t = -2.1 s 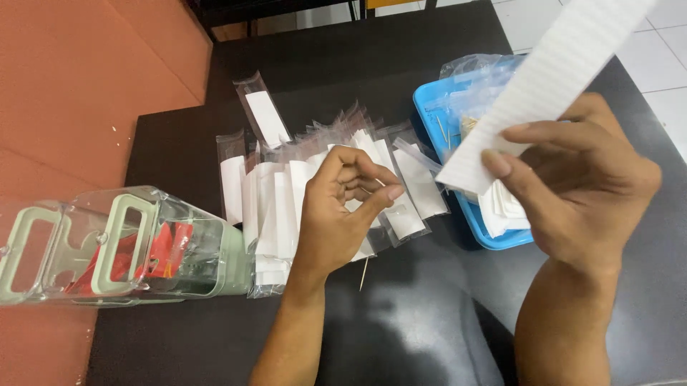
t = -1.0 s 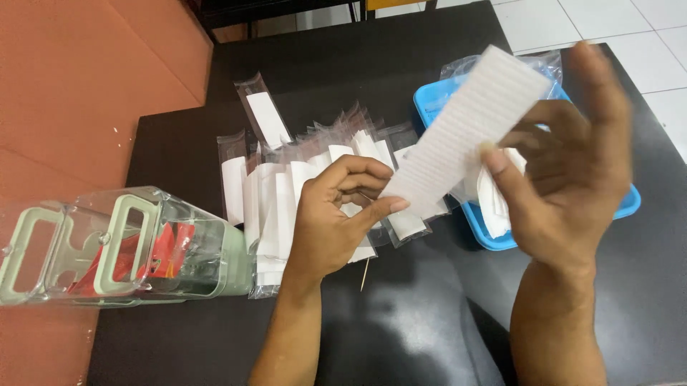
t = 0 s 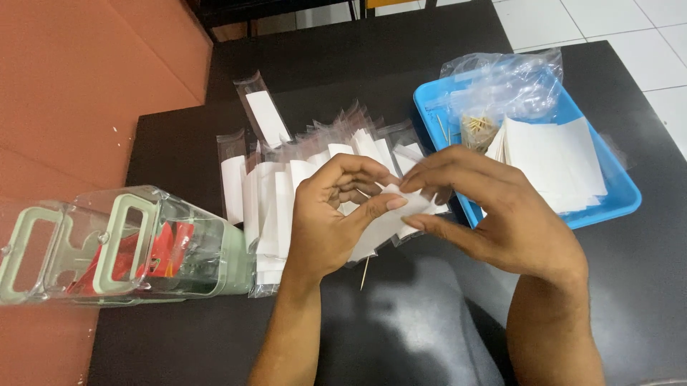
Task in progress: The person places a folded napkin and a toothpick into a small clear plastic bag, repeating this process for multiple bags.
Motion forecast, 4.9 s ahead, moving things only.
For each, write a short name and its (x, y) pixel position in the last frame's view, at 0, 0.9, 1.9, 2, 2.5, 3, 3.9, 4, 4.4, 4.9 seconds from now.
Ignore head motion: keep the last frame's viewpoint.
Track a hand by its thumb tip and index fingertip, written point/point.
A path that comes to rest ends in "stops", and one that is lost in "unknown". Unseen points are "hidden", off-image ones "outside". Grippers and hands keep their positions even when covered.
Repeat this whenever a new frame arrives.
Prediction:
folded white napkin: (384, 217) (411, 197) (338, 174) (341, 174) (345, 173) (343, 170) (374, 191) (377, 188) (365, 181) (319, 159)
small clear plastic bag: (391, 208) (422, 185) (352, 151) (355, 150) (357, 148) (349, 141) (390, 182) (390, 181) (376, 169) (329, 130)
wooden toothpick: hidden hidden hidden hidden (485, 123) (506, 82) (459, 134) (451, 139) (412, 147) (359, 108)
left hand: (404, 200)/(385, 178) (407, 196)/(406, 189) (333, 166)/(333, 160) (336, 166)/(335, 161) (339, 167)/(337, 165) (340, 168)/(328, 153) (379, 185)/(384, 179) (380, 186)/(386, 180) (359, 177)/(364, 168) (300, 156)/(311, 163)
right hand: (410, 228)/(402, 190) (457, 180)/(452, 149) (476, 122)/(473, 114) (479, 118)/(470, 111) (473, 118)/(474, 111) (505, 77)/(512, 73) (469, 121)/(497, 115) (456, 125)/(477, 122) (492, 126)/(508, 93) (444, 75)/(437, 63)

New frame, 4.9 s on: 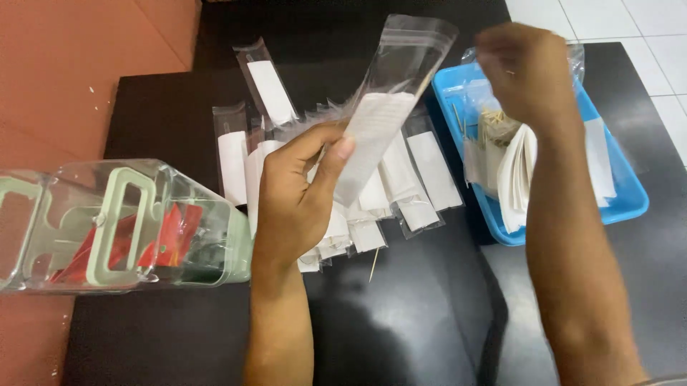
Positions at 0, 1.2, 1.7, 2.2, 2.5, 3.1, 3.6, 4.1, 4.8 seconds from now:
folded white napkin: (367, 145) (354, 154) (356, 154) (390, 174) (398, 183) (406, 188) (402, 183) (381, 171) (381, 171)
small clear plastic bag: (382, 113) (360, 110) (364, 113) (402, 157) (415, 167) (424, 173) (413, 166) (380, 163) (380, 163)
wooden toothpick: (422, 89) (387, 110) (390, 110) (446, 150) hidden hidden hidden hidden hidden
clear plastic utensil: hidden hidden (499, 53) (604, 129) (566, 148) (544, 148) (441, 154) hidden hidden
left hand: (348, 140)/(354, 149) (353, 148)/(342, 141) (356, 148)/(346, 137) (398, 169)/(390, 157) (410, 180)/(411, 168) (425, 181)/(419, 169) (410, 167)/(400, 158) (333, 148)/(304, 121) (395, 173)/(377, 146)
right hand: (483, 61)/(476, 47) (479, 83)/(474, 68) (476, 53)/(469, 50) (671, 132)/(628, 138) (667, 154)/(650, 139) (538, 136)/(657, 111) (453, 213)/(467, 128) (527, 155)/(557, 106) (556, 174)/(544, 149)

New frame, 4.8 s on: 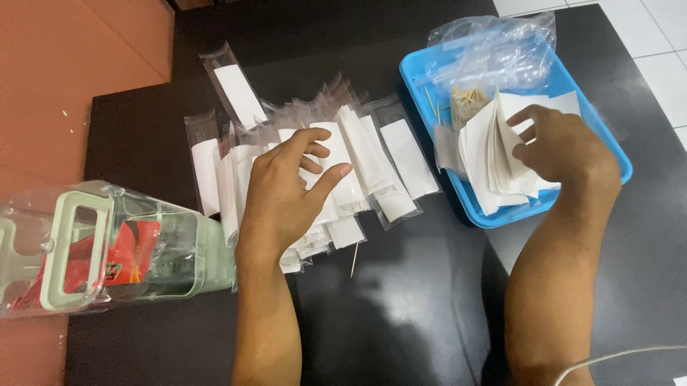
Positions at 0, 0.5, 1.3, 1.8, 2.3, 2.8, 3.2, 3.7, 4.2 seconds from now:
folded white napkin: (537, 134) (531, 126) (473, 146) (399, 167) (409, 149) (400, 141) (380, 154) (413, 142) (360, 131)
left hand: (347, 166)/(329, 140) (350, 169)/(332, 143) (392, 202)/(369, 112) (361, 160)/(338, 121) (361, 149)/(328, 118) (370, 151)/(365, 116) (354, 146)/(360, 127) (333, 141)/(333, 115) (319, 135)/(275, 99)
right hand: (524, 151)/(513, 126) (538, 123)/(547, 105) (557, 149)/(584, 99) (455, 181)/(463, 92) (433, 162)/(431, 137) (414, 162)/(413, 124) (397, 196)/(397, 117) (467, 141)/(463, 138) (441, 159)/(446, 111)

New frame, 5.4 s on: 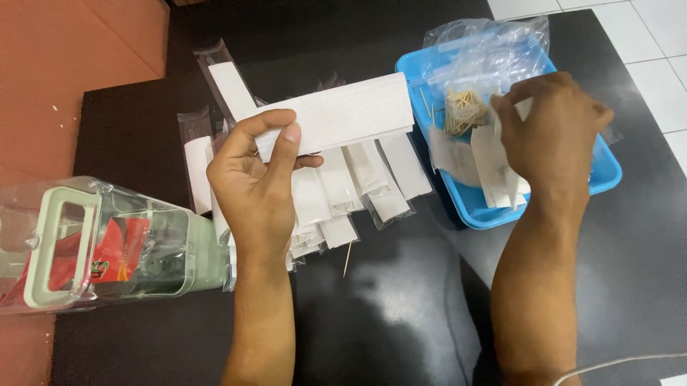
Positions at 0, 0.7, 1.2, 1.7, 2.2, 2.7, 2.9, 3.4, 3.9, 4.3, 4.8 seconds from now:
folded white napkin: (335, 116) (401, 179) (407, 167) (373, 139) (398, 92) (542, 52) (567, 54) (544, 45) (468, 72) (462, 96) (386, 180)
small clear plastic bag: hidden (479, 83) (383, 190) (331, 164) (326, 154) (317, 181) (348, 161) (374, 183) (367, 192) (364, 195) (372, 192)
left hand: (292, 127)/(294, 119) (355, 140)/(388, 157) (373, 155)/(375, 142) (321, 132)/(321, 123) (310, 132)/(305, 130) (292, 133)/(322, 147) (358, 149)/(345, 142) (397, 177)/(380, 157) (393, 180)/(373, 152) (383, 176)/(369, 151) (387, 177)/(371, 152)
right hand: (496, 98)/(504, 105) (529, 129)/(535, 117) (388, 293)/(396, 281) (424, 248)/(443, 221) (425, 197)/(428, 101) (544, 90)/(570, 69) (557, 105)/(600, 64) (483, 111)/(512, 112) (426, 148)/(453, 126) (486, 107)/(614, 7) (423, 181)/(433, 138)

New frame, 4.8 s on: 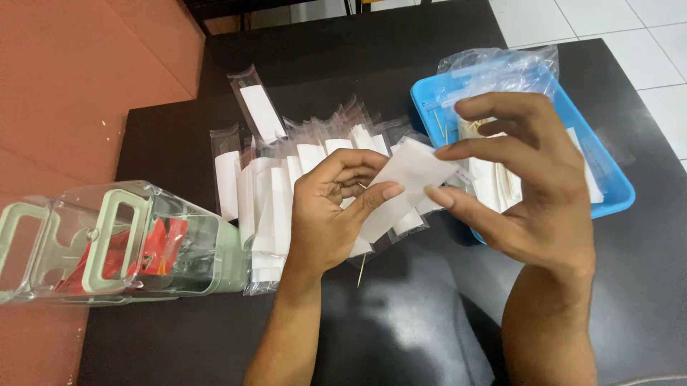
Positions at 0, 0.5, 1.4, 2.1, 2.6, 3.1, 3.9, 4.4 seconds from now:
folded white napkin: (399, 191) (379, 214) (313, 219) (326, 210) (332, 206) (351, 214) (374, 210) (366, 211)
small clear plastic bag: (386, 202) (383, 207) (320, 184) (331, 178) (338, 183) (358, 193) (381, 197) (374, 198)
wooden toothpick: hidden hidden hidden (480, 124) (523, 82) (586, 99) (440, 154) (398, 175)
left hand: (400, 188)/(386, 166) (397, 185)/(388, 180) (313, 146)/(300, 135) (336, 154)/(319, 141) (345, 159)/(334, 160) (364, 166)/(361, 163) (389, 183)/(389, 177) (377, 177)/(377, 172)
right hand: (432, 192)/(442, 154) (407, 239)/(398, 207) (484, 87)/(487, 84) (489, 116)/(504, 97) (539, 70)/(534, 71) (596, 83)/(660, 51) (454, 141)/(470, 132) (461, 148)/(475, 133)

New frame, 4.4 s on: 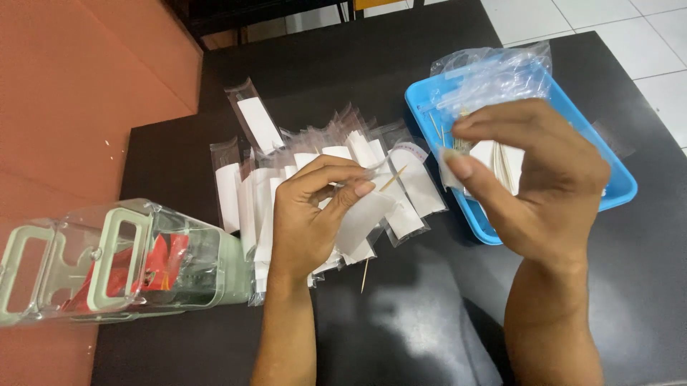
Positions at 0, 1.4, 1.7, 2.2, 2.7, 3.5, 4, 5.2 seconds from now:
folded white napkin: (361, 218) (306, 212) (302, 217) (319, 219) (349, 215) (360, 224) (359, 222) (295, 183)
small clear plastic bag: (368, 204) (295, 177) (297, 181) (320, 189) (356, 196) (370, 206) (367, 206) (294, 171)
clear plastic utensil: hidden (432, 97) (437, 99) (500, 53) (518, 145) (476, 145) (383, 188) hidden
left hand: (370, 183)/(370, 178) (282, 157)/(293, 156) (287, 158)/(289, 155) (316, 162)/(314, 154) (364, 180)/(358, 170) (376, 190)/(375, 175) (374, 185)/(367, 179) (294, 182)/(287, 164)
right hand: (449, 151)/(462, 135) (442, 107)/(439, 113) (441, 101)/(437, 100) (532, 22)/(551, 23) (627, 128)/(600, 124) (488, 129)/(519, 112) (394, 197)/(406, 160) (540, 122)/(582, 70)

